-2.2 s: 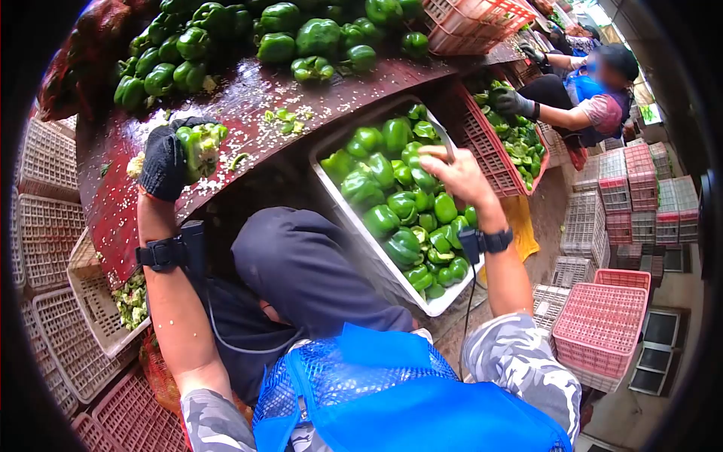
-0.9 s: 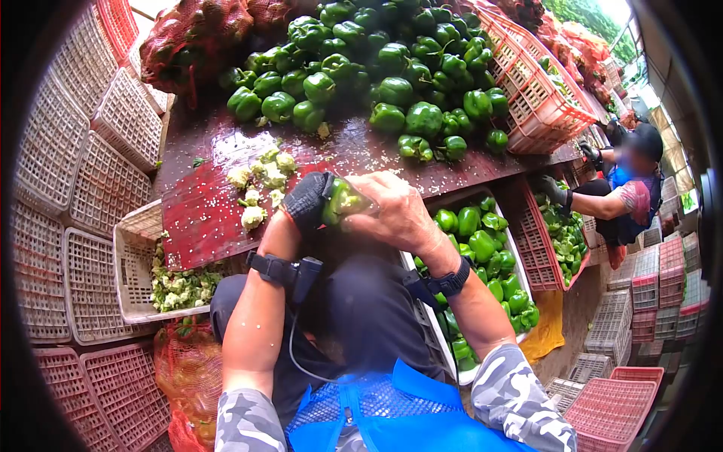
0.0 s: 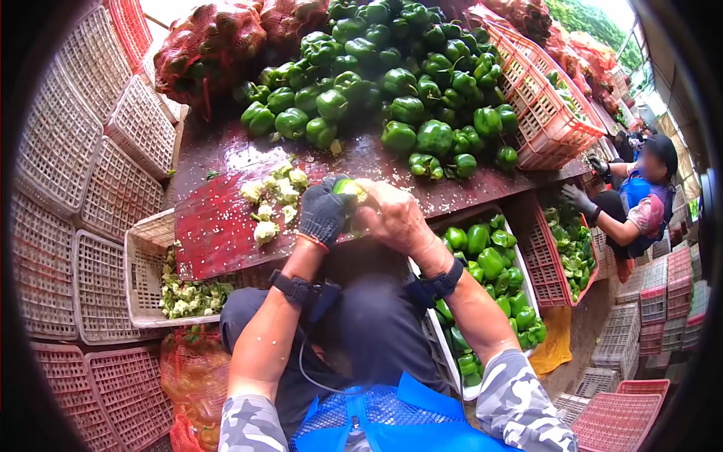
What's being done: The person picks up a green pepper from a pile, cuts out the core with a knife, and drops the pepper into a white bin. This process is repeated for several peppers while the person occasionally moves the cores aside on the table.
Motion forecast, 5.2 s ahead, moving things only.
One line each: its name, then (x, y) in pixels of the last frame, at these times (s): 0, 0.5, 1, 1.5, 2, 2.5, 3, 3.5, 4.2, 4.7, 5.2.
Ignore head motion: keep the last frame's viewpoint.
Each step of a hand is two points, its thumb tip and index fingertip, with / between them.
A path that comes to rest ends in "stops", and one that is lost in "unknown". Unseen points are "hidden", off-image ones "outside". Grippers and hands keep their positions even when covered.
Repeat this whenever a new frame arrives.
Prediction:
small curved knife: hidden hidden hidden (375, 175) (366, 170) (357, 165) (341, 168) (354, 162) (351, 164) (362, 160) (355, 160)
cut green pepper: (349, 197) (352, 202) (346, 192) (335, 185) (343, 195) (337, 180) (327, 176) (319, 180) (322, 182) (320, 184) (325, 179)
left hand: (351, 202)/(353, 195) (349, 208)/(347, 202) (347, 194)/(349, 184) (337, 185)/(331, 191) (340, 201)/(338, 195) (335, 189)/(332, 190) (328, 185)/(324, 192) (321, 187)/(320, 191) (322, 192)/(318, 194) (317, 188)/(314, 192) (319, 188)/(322, 183)
right hand: (363, 209)/(360, 180) (359, 218)/(349, 189) (356, 205)/(351, 184) (353, 192)/(352, 184) (354, 205)/(351, 190) (348, 200)/(348, 186) (344, 197)/(339, 183) (338, 186)/(333, 177) (344, 193)/(340, 185) (358, 183)/(351, 174) (348, 166)/(332, 184)

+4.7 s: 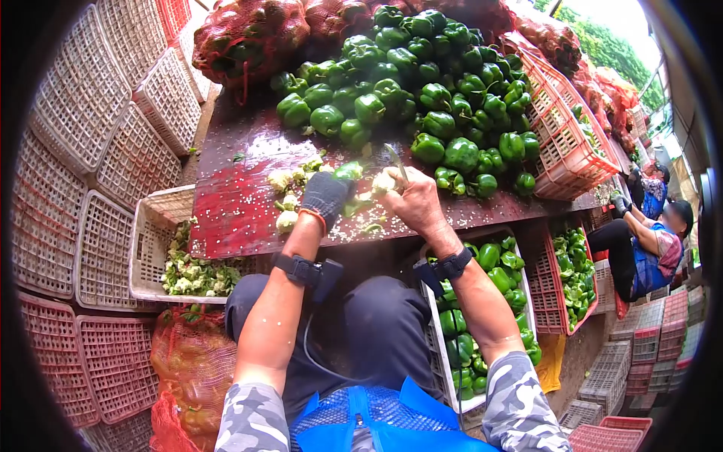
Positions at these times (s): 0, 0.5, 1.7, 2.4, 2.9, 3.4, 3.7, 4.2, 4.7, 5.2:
small curved knife: (398, 165) (391, 164) (553, 279) (540, 283) (531, 287) (531, 232) (433, 144) (432, 151) (432, 160) (417, 188)
cut green pepper: (349, 183) (358, 178) (541, 286) (522, 290) (517, 293) hidden hidden hidden hidden hidden
green pepper: (428, 148) (428, 148) (428, 148) (428, 148) (428, 148) (428, 148) (428, 148) (424, 143) (386, 176) (370, 178)
left hand: (347, 186)/(342, 189) (350, 186)/(353, 181) (362, 204)/(373, 191) (365, 205)/(376, 196) (372, 206)/(384, 199) (362, 196)/(375, 188) (366, 193)/(376, 181) (365, 192)/(372, 179) (391, 186)/(388, 174) (364, 180)/(362, 174)
right hand: (391, 187)/(384, 177) (384, 168)/(365, 184) (537, 287)/(550, 284) (523, 293)/(532, 290) (517, 297)/(525, 296) (513, 248)/(526, 237) (432, 167)/(443, 143) (425, 157)/(437, 137) (400, 191)/(396, 175) (399, 191)/(398, 192)

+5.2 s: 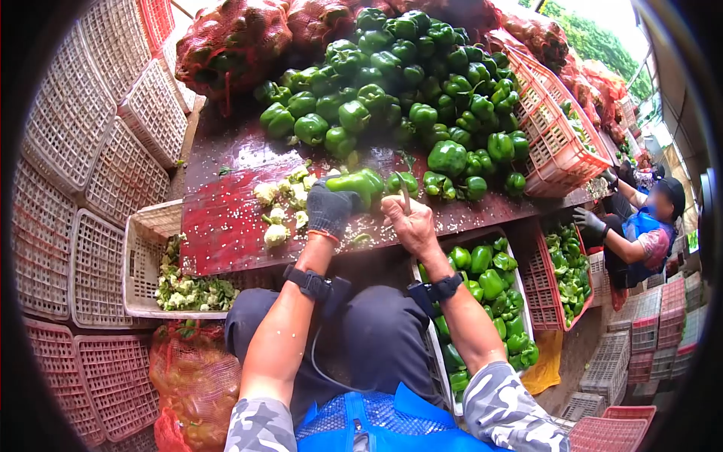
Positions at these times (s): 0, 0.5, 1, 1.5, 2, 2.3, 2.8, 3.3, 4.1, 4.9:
small curved knife: (404, 197) (397, 185) (378, 210) (375, 220) (381, 212) (385, 207) (393, 198) (411, 198) (400, 192) hidden
green pepper: (357, 188) (358, 187) (359, 184) (359, 186) (370, 206) (372, 209) (378, 215) (376, 213) (342, 206) (360, 211)
left hand: (351, 190)/(348, 184) (350, 191)/(352, 182) (355, 191)/(348, 172) (351, 188)/(347, 176) (359, 209)/(360, 201) (361, 205)/(364, 188) (355, 212)/(364, 200) (360, 217)/(364, 201) (335, 206)/(332, 211) (361, 222)/(361, 213)
right hand: (385, 201)/(385, 201) (395, 194)/(384, 210) (377, 220)/(375, 227) (372, 237)/(376, 239) (375, 237)/(389, 177) (375, 242)/(387, 191) (379, 248)/(382, 203) (376, 233)/(378, 204) (383, 215)/(389, 187) (364, 226)/(359, 203)

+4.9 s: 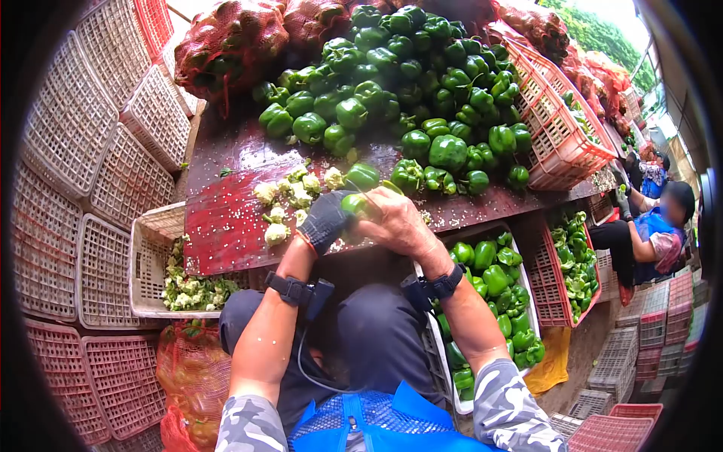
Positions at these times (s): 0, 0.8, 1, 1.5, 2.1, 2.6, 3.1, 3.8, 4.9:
small curved knife: hidden hidden (385, 183) (412, 163) (399, 184) (370, 200) (393, 174) (353, 187) (487, 244)
green pepper: (355, 208) (341, 196) (341, 212) (334, 212) (335, 210) (335, 210) (335, 210) hidden (478, 270)
left hand: (359, 219)/(359, 211) (339, 214)/(336, 206) (342, 212)/(338, 204) (322, 198)/(327, 203) (344, 194)/(341, 178) (352, 214)/(354, 200) (299, 183)/(296, 180) (335, 197)/(326, 188) (363, 204)/(372, 197)
right hand: (361, 223)/(355, 200) (354, 211)/(353, 186) (353, 201)/(357, 185) (374, 183)/(376, 170) (366, 217)/(366, 193) (343, 223)/(341, 202) (361, 202)/(363, 191) (347, 214)/(356, 212) (469, 268)/(462, 236)

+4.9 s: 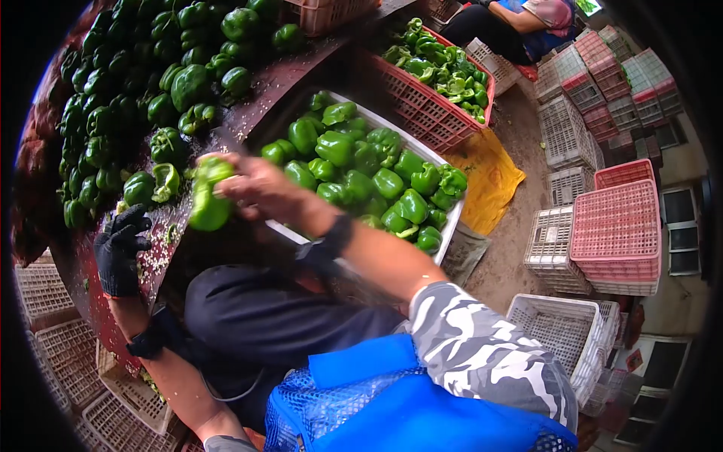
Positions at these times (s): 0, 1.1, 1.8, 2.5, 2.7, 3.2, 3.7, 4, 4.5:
small curved knife: (232, 145) hidden (333, 205) (229, 135) (371, 185) (415, 232) (399, 252) (399, 258) (248, 247)
green pepper: (210, 194) (403, 271) hidden hidden hidden hidden hidden hidden hidden
green pepper piece: (165, 182) (165, 182) (165, 182) (234, 164) (364, 207) (392, 258) (392, 258) (392, 258) hidden
left hand: (126, 226)/(134, 207) (119, 233)/(129, 215) (103, 253)/(102, 231) (110, 304)/(94, 287) (111, 300)/(102, 282) (98, 263)/(105, 242) (211, 354)/(223, 346) (238, 374)/(248, 371) (249, 394)/(258, 391)
right hand: (220, 192)/(207, 161) (412, 284)/(411, 259) (325, 228)/(323, 202) (228, 180)/(237, 174) (364, 214)/(371, 217) (407, 247)/(405, 231) (396, 270)/(393, 252) (400, 272)/(393, 256) (248, 275)/(243, 267)

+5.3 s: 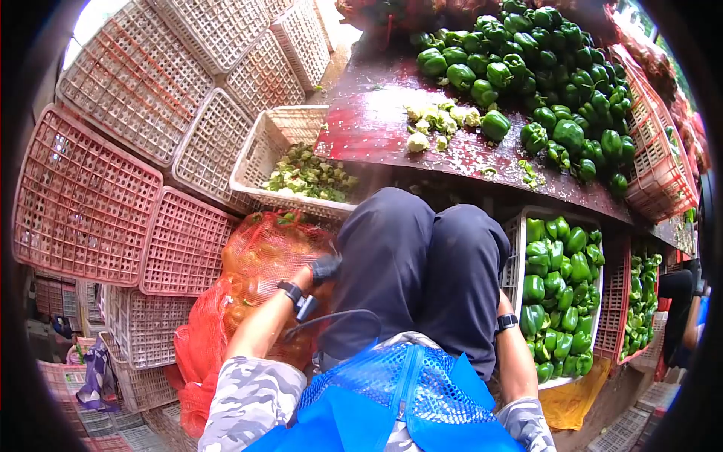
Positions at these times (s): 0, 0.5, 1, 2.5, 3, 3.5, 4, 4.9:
small curved knife: (524, 242) (521, 242) (588, 260) hidden hidden hidden (571, 112) (530, 122)
large green pepper: (568, 136) (568, 136) (568, 136) (568, 136) (567, 134) (566, 133) (545, 111) (479, 119)
bunch of pale pepper cores: (437, 122) (437, 122) (437, 122) (385, 116) (349, 124) stops
left hand: (324, 267)/(320, 266) (284, 188)/(305, 181) (312, 200)/(323, 184) (371, 127)/(377, 105) (318, 111)/(324, 86) (447, 89)/(471, 61) (511, 109)/(516, 87) (479, 111)/(478, 94)
right hand: (477, 281)/(474, 277) (505, 253)/(501, 244) (580, 251)/(573, 243) (379, 136)/(386, 108) (543, 111)/(547, 94) (570, 142)/(572, 115) (568, 112)/(556, 116) (532, 126)/(516, 149)

